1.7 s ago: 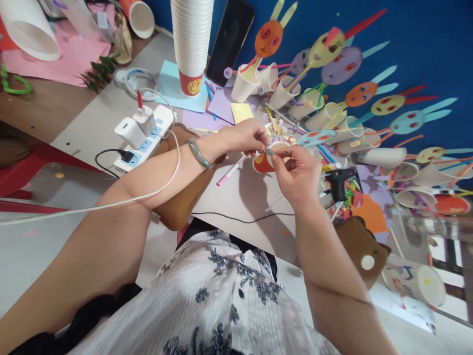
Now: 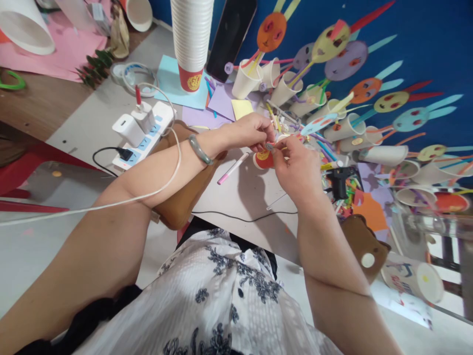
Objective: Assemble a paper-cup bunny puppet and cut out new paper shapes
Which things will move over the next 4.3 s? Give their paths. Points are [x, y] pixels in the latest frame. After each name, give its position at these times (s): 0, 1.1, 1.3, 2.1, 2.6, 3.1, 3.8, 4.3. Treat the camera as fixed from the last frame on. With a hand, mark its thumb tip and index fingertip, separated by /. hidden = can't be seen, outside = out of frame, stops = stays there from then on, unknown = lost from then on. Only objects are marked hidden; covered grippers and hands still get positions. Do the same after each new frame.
left hand: [262, 144]/[273, 142] [269, 146]/[270, 142] [266, 145]/[271, 141] [264, 146]/[265, 143] [265, 143]/[266, 142] [266, 147]/[266, 144] stops
right hand: [273, 150]/[270, 148] [272, 156]/[282, 148] [277, 161]/[283, 156] [288, 161]/[313, 141] [270, 159]/[293, 133] [270, 161]/[294, 136] [267, 162]/[296, 137] [266, 163]/[296, 138]

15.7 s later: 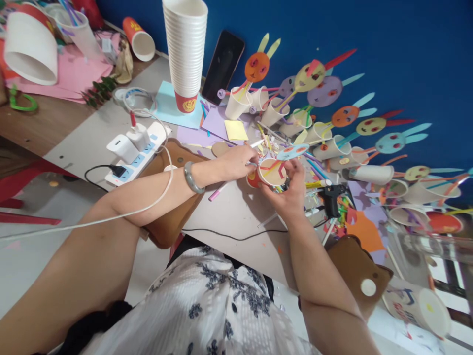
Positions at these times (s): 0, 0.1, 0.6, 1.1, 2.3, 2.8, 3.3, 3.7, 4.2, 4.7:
red paper-cup bunny puppet with blue face and yellow ears: [270, 173] [270, 173] [273, 172] [263, 179] [259, 180] [259, 181] [259, 183] [268, 175] [283, 128] [268, 117]
left hand: [251, 166]/[254, 168] [252, 166]/[255, 166] [260, 165]/[264, 151] [282, 162]/[274, 163] [285, 166]/[276, 167] [272, 172]/[272, 165] [265, 176]/[268, 182] [276, 185]/[289, 147] [260, 167]/[262, 168] [258, 176]/[258, 178]
right hand: [257, 184]/[287, 156] [258, 184]/[289, 157] [259, 181]/[292, 156] [248, 188]/[278, 159] [246, 192]/[266, 166] [244, 190]/[279, 160] [244, 190]/[275, 163] [253, 184]/[289, 161] [267, 135]/[307, 109] [256, 120]/[286, 100]

